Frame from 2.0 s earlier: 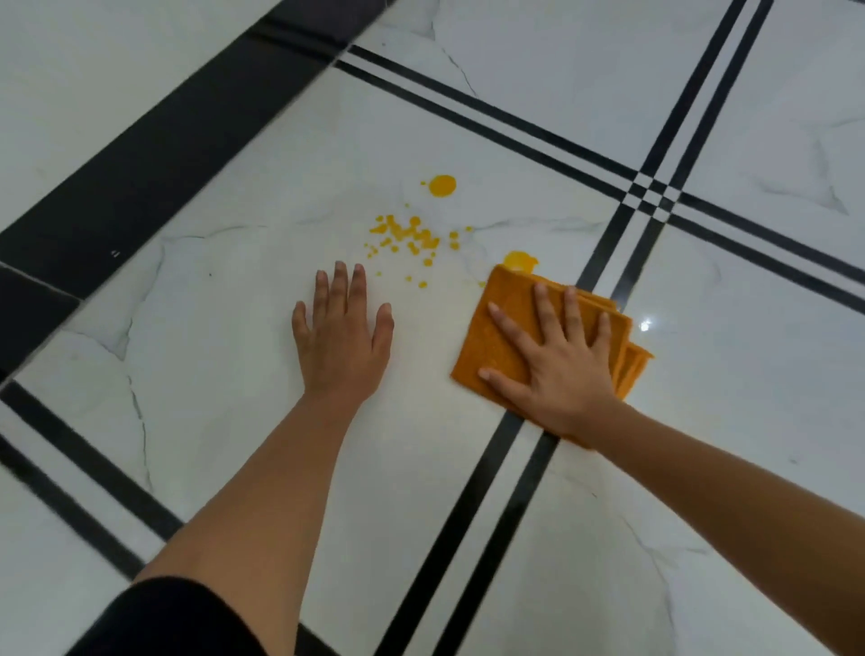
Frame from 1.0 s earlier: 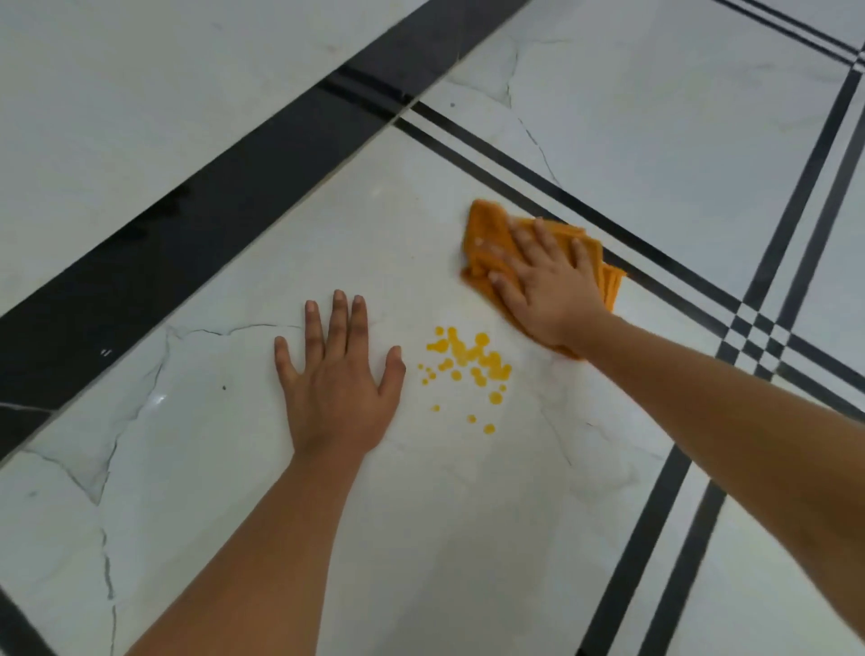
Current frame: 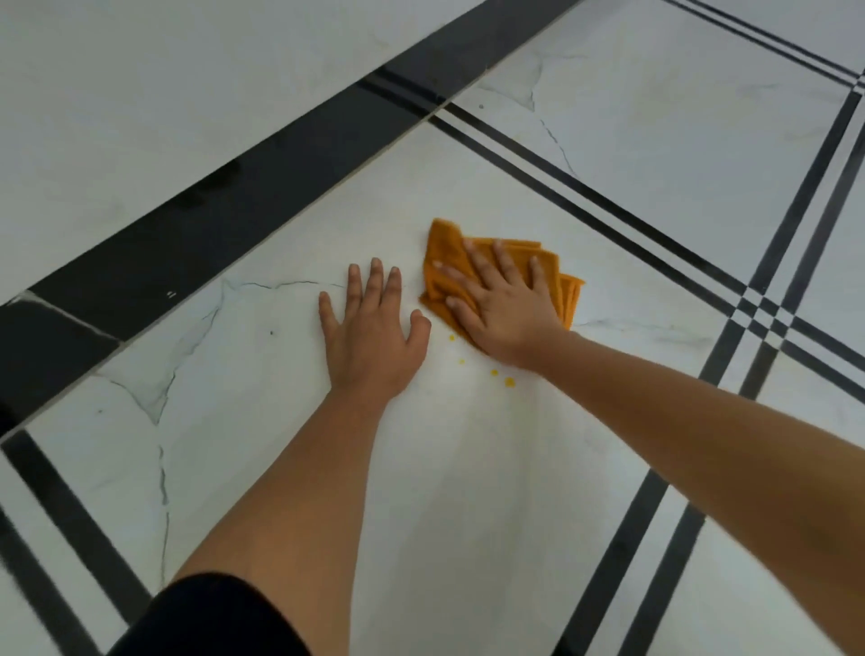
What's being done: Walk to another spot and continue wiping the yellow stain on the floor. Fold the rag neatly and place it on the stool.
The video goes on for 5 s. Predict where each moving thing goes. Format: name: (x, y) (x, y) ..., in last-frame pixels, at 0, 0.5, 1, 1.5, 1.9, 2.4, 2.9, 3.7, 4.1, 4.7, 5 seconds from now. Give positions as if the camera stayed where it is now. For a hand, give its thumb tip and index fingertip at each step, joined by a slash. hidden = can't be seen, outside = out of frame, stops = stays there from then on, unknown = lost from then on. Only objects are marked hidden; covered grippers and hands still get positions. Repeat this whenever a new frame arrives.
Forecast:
orange rag: (497, 284) (481, 341) (563, 334) (666, 367) (737, 392) (729, 540) outside hidden hidden hidden hidden
left hand: (417, 308)/(391, 259) (398, 359)/(383, 300) (436, 391)/(422, 322) (542, 400)/(525, 328) (608, 420)/(598, 351) (605, 532)/(582, 448) outside unknown
right hand: (455, 282)/(450, 243) (435, 352)/(425, 302) (512, 342)/(511, 300) (619, 365)/(623, 312) (684, 380)/(695, 336) (670, 557)/(665, 487) outside/(738, 644) unknown

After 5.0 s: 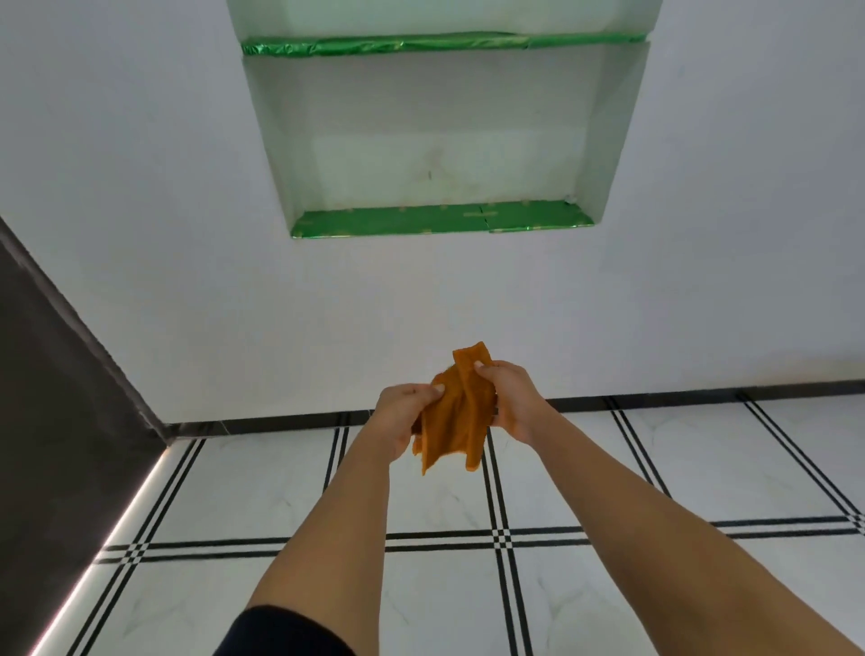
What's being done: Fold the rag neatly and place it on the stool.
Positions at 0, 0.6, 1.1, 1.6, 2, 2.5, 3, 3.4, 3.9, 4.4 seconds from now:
orange rag: (457, 410) (486, 432) (477, 427) (446, 435) (454, 427) (457, 433) (461, 424) (461, 423) (445, 412) (426, 395)
left hand: (445, 385)/(439, 392) (468, 348)/(453, 341) (467, 359)/(445, 343) (388, 375)/(416, 379) (421, 366)/(426, 340) (438, 359)/(429, 334) (422, 341)/(427, 338) (427, 349)/(432, 344) (436, 318)/(441, 306) (398, 301)/(390, 310)
right hand: (475, 362)/(473, 364) (470, 363)/(470, 351) (468, 350)/(462, 360) (493, 349)/(477, 351) (446, 358)/(447, 331) (436, 384)/(439, 354) (446, 347)/(446, 346) (457, 329)/(453, 332) (437, 322)/(428, 328) (454, 349)/(446, 337)

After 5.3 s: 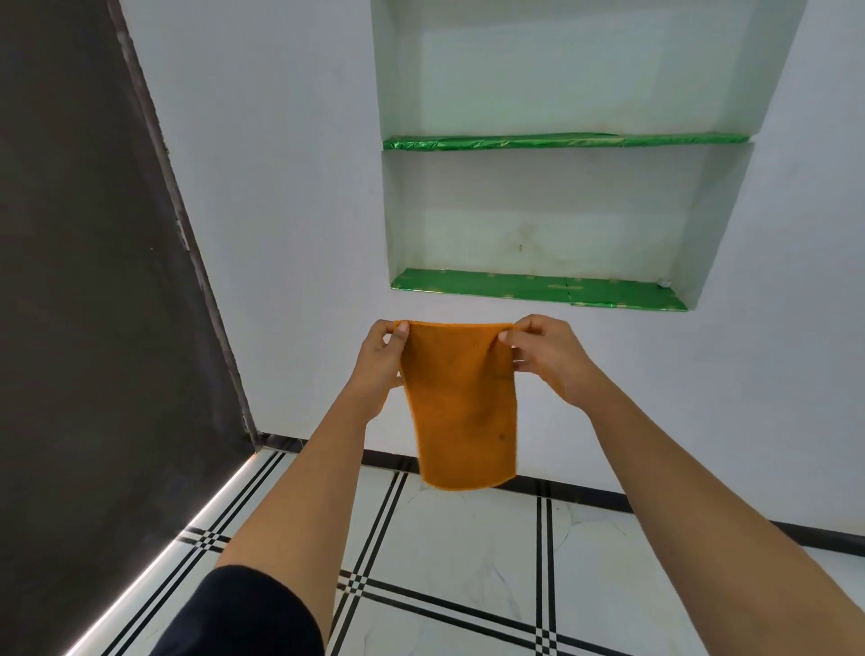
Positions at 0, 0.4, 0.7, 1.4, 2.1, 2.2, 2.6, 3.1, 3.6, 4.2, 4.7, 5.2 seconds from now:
orange rag: (461, 403) (459, 412) (449, 412) (448, 384) (439, 380) (440, 386) (442, 365) (429, 377) (437, 385) (437, 408) (539, 422) outside
left hand: (405, 322)/(405, 324) (428, 310)/(433, 311) (392, 310)/(392, 312) (410, 353)/(393, 351) (404, 335)/(393, 317) (403, 340)/(396, 327) (400, 303)/(405, 312) (397, 322)/(384, 318) (412, 388)/(407, 369) (445, 366)/(435, 361) (493, 363)/(481, 365) (841, 459)/(821, 465)
right hand: (500, 333)/(503, 338) (509, 341)/(503, 353) (463, 389)/(460, 379) (466, 353)/(467, 336) (481, 346)/(485, 335) (479, 342)/(484, 336) (481, 309)/(479, 315) (453, 373)/(460, 338) (456, 348)/(464, 331) (442, 387)/(447, 358) (535, 404)/(541, 394) outside

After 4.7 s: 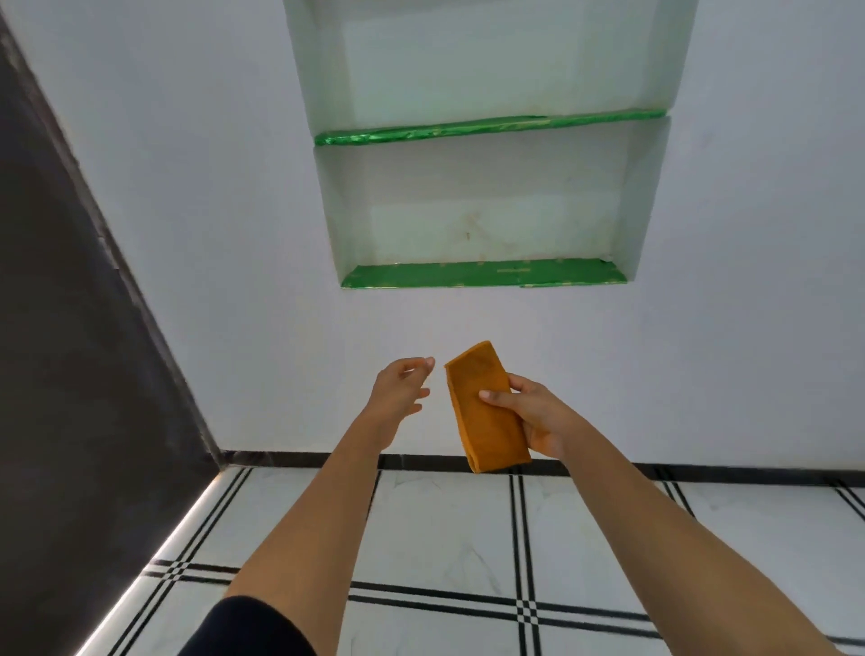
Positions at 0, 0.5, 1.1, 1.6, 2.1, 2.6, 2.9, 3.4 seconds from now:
orange rag: (487, 408) (809, 478) outside hidden hidden hidden hidden hidden
left hand: (435, 357)/(426, 360) (759, 410)/(745, 417) outside unknown
right hand: (479, 392)/(488, 381) (816, 459)/(827, 459) outside unknown

